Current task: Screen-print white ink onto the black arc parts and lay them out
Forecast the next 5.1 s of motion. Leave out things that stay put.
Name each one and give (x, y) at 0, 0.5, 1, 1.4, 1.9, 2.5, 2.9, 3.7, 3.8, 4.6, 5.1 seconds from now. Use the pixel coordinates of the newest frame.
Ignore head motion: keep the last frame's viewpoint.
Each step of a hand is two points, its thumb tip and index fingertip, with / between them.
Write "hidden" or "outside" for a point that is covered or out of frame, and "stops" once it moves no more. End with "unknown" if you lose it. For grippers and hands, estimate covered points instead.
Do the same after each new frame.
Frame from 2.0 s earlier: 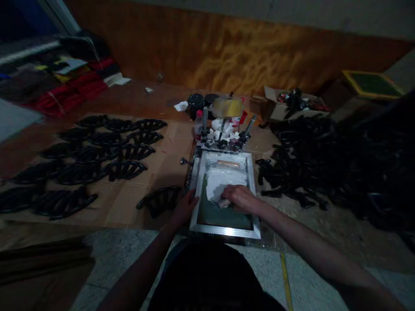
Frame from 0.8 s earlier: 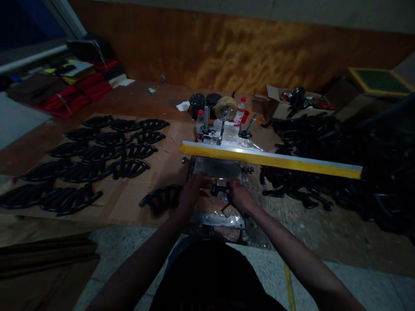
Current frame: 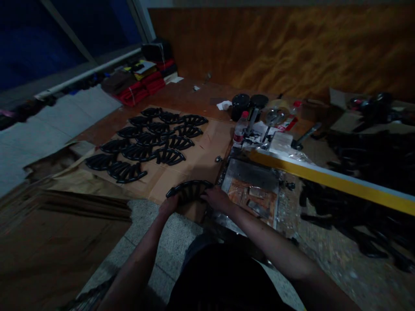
bunch of black arc parts: (190, 189) (190, 189) (152, 172) (142, 170) (128, 171) (164, 175) (161, 175) hidden hidden hidden hidden
left hand: (182, 195)/(183, 194) (201, 199)/(196, 188) (131, 181)/(155, 172) (118, 184)/(143, 170) (105, 184)/(128, 174) (165, 192)/(167, 180) (162, 187)/(163, 179) unknown

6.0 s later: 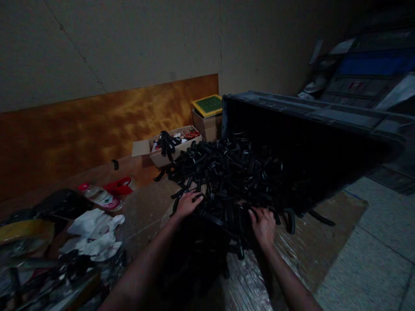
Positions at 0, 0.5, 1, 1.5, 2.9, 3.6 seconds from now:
left hand: (202, 198)/(200, 194) (220, 190)/(218, 193) (206, 223)/(199, 229) (151, 280)/(151, 266) unknown
right hand: (251, 211)/(252, 209) (234, 205)/(234, 206) (212, 240)/(203, 237) (249, 217)/(252, 210) outside outside

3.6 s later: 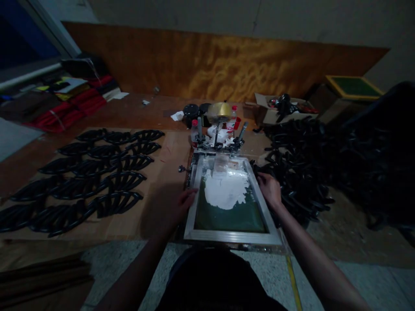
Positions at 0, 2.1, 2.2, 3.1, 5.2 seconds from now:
aluminium screen-printing frame: (228, 197) (226, 165) (226, 165) (228, 196) (240, 164)
right hand: (254, 177)/(252, 172) (245, 197)/(245, 191) (255, 195)/(255, 188) unknown

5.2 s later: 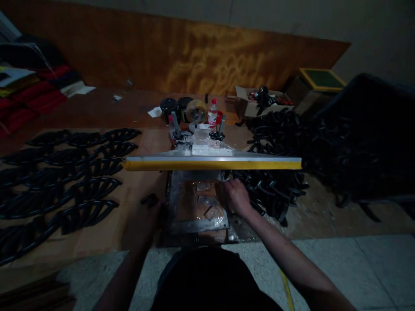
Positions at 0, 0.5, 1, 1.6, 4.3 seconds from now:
aluminium screen-printing frame: (211, 161) (211, 161) (208, 194) (205, 195) (205, 198)
small ink squeegee: (202, 138) (202, 138) (202, 138) (199, 200) (200, 139)
bunch of black arc parts: (150, 200) (147, 209) (134, 211) stops
right hand: (223, 195)/(223, 193) (226, 193)/(217, 184) unknown

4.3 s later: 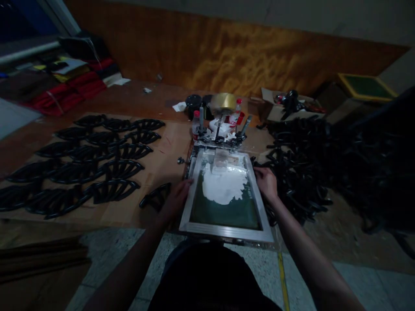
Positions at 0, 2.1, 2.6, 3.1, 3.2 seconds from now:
aluminium screen-printing frame: (224, 194) (244, 159) (244, 159) (243, 157) (242, 166)
bunch of black arc parts: (156, 196) (156, 196) (151, 199) (145, 202) (145, 202)
right hand: (254, 171)/(251, 168) (233, 192)/(227, 191) (239, 190)/(233, 180) (221, 195)/(213, 189) (236, 187)/(232, 183)

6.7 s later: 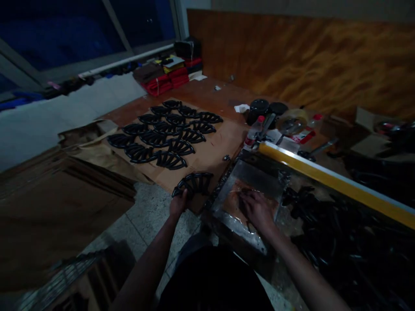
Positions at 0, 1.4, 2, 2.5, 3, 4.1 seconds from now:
bunch of black arc parts: hidden (194, 175) (189, 170) (182, 149) (200, 129) (231, 124)
black arc part: (245, 207) (256, 202) (256, 202) (256, 202) (256, 202) hidden
right hand: (245, 200)/(239, 197) (199, 183)/(199, 180) (207, 178)/(205, 174) (205, 175)/(201, 172) (206, 185)/(204, 182) unknown

